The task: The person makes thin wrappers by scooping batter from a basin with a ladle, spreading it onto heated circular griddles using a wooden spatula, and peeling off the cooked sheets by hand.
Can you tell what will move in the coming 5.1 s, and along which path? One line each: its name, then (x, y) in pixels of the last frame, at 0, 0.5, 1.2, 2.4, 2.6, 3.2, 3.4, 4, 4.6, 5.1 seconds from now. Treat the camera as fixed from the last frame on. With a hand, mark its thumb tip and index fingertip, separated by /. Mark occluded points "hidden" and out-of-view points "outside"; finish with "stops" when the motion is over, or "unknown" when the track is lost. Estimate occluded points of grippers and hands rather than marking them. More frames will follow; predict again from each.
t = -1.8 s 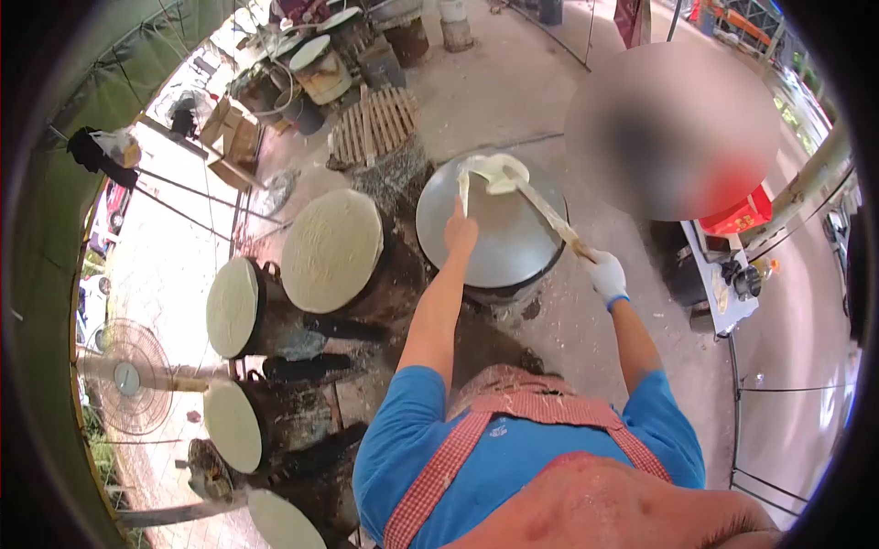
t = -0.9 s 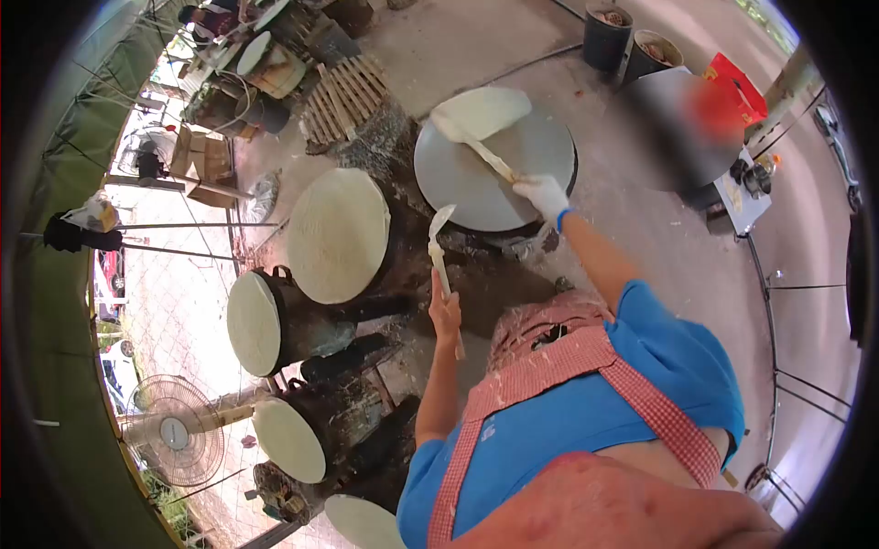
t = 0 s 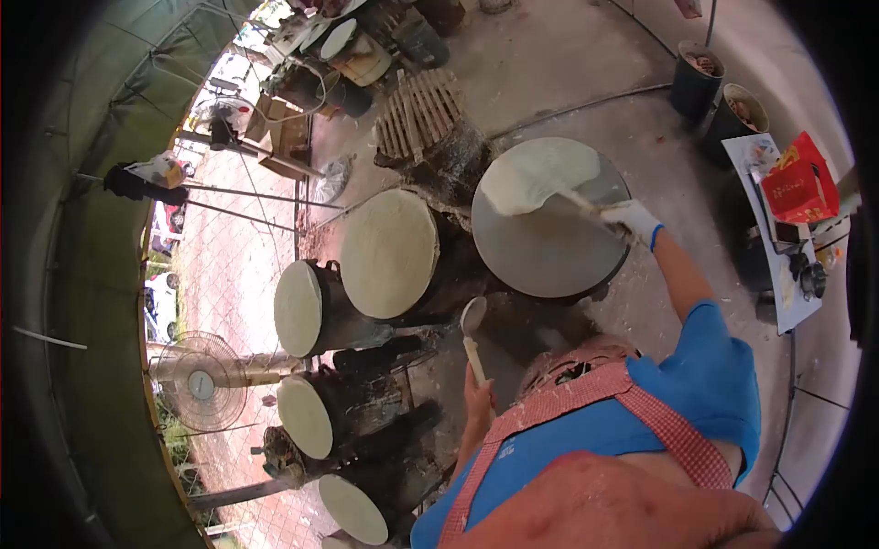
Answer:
metal ladle with wooden handle: (471, 351) (474, 375) (473, 409) (450, 427) (450, 434) (462, 434) (473, 430) (496, 413) (462, 417) (461, 390)
long wooden spatula: (577, 200) (546, 225) (513, 206) (552, 315) (572, 298) (596, 273) (577, 286) (614, 205) (588, 266) (588, 248)
left hand: (490, 382)/(471, 360) (498, 399)/(477, 385) (497, 422)/(480, 413) (462, 447)/(456, 434) (457, 453)/(455, 452) (467, 451)/(463, 465) (474, 445)/(469, 458) (496, 427)/(491, 440) (466, 426)/(460, 439) (463, 400)/(455, 414)
right hand: (607, 217)/(604, 218) (603, 227)/(597, 227) (577, 197)/(573, 200) (584, 365)/(587, 354) (587, 357)/(590, 345) (618, 324)/(621, 314) (601, 327)/(607, 313) (638, 253)/(640, 242) (615, 310)/(612, 305) (631, 275)/(633, 267)

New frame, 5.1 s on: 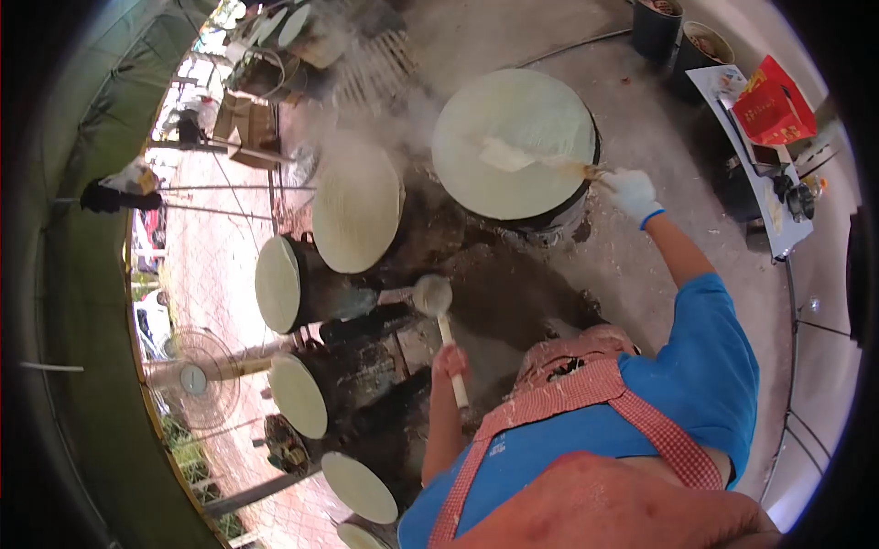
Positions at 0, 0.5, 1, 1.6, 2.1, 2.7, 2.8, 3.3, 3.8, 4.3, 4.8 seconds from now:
metal ladle with wooden handle: (445, 331) (481, 214) (443, 290) (426, 374) (428, 405) (424, 403) (424, 406) (433, 458) (458, 507) (446, 520) (453, 508)
long wooden spatula: (554, 162) (574, 201) (492, 237) (396, 286) (385, 290) (310, 270) (266, 253) (232, 383) (275, 531) outside (329, 528)
thin round cooked wrapper: (357, 209) (357, 209) (357, 209) (357, 209) (350, 215) (334, 220) (301, 213) (241, 310) (310, 498) outside (367, 543)
left hand: (448, 342)/(442, 359) (502, 223)/(492, 220) (444, 305)/(450, 300) (434, 385)/(435, 378) (437, 416)/(433, 401) (433, 412)/(428, 401) (434, 415)/(429, 405) (442, 462)/(440, 457) (465, 505)/(460, 501) (448, 514)/(441, 517) (449, 506)/(451, 502)
right hand: (603, 183)/(605, 176) (613, 245)/(611, 234) (562, 287)/(563, 270) (429, 240)/(416, 231) (390, 229)/(381, 224) (321, 197)/(316, 195) (280, 189)/(277, 187) (214, 344)/(212, 339) (282, 526)/(281, 520) outside (352, 523)/(354, 517)

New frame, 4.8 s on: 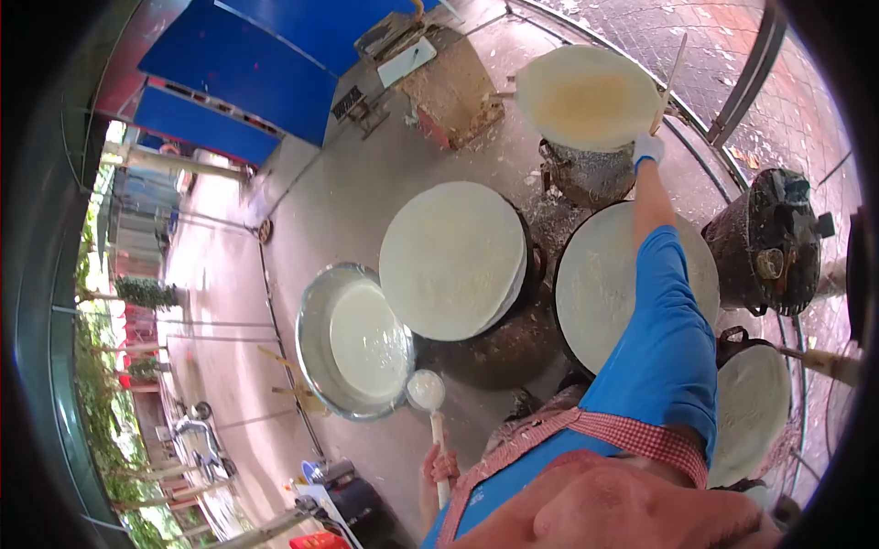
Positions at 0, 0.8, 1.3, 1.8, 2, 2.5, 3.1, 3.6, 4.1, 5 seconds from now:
metal ladle with wooden handle: (438, 430) (367, 396) (312, 398) (216, 375) (276, 398) (489, 515) outside outside hidden outside
long wooden spatula: (669, 88) (370, 374) (358, 394) (273, 352) (349, 407) (492, 539) outside outside outside outside
left hand: (436, 447)/(445, 436) (370, 398)/(373, 398) (313, 394)/(312, 405) (228, 392)/(229, 384) (274, 398)/(272, 402) (488, 510)/(483, 514) outside outside unknown
right hand: (641, 131)/(645, 139) (390, 365)/(396, 358) (384, 425)/(395, 415) (331, 412)/(337, 400) (383, 454)/(395, 447) outside outside outside outside outside

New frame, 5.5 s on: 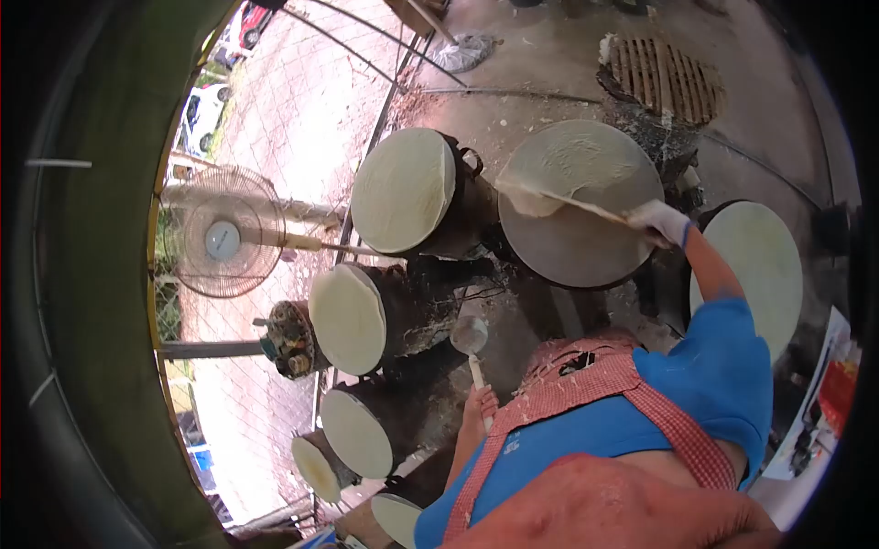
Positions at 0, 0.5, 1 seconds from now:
metal ladle with wooden handle: (477, 371) (478, 386) (482, 400)
long wooden spatula: (577, 205) (578, 227) (596, 227)
left hand: (488, 388)/(484, 379) (487, 400)/(483, 410) (489, 411)/(487, 422)
right hand: (635, 221)/(633, 223) (639, 223)/(631, 220) (659, 216)/(654, 212)

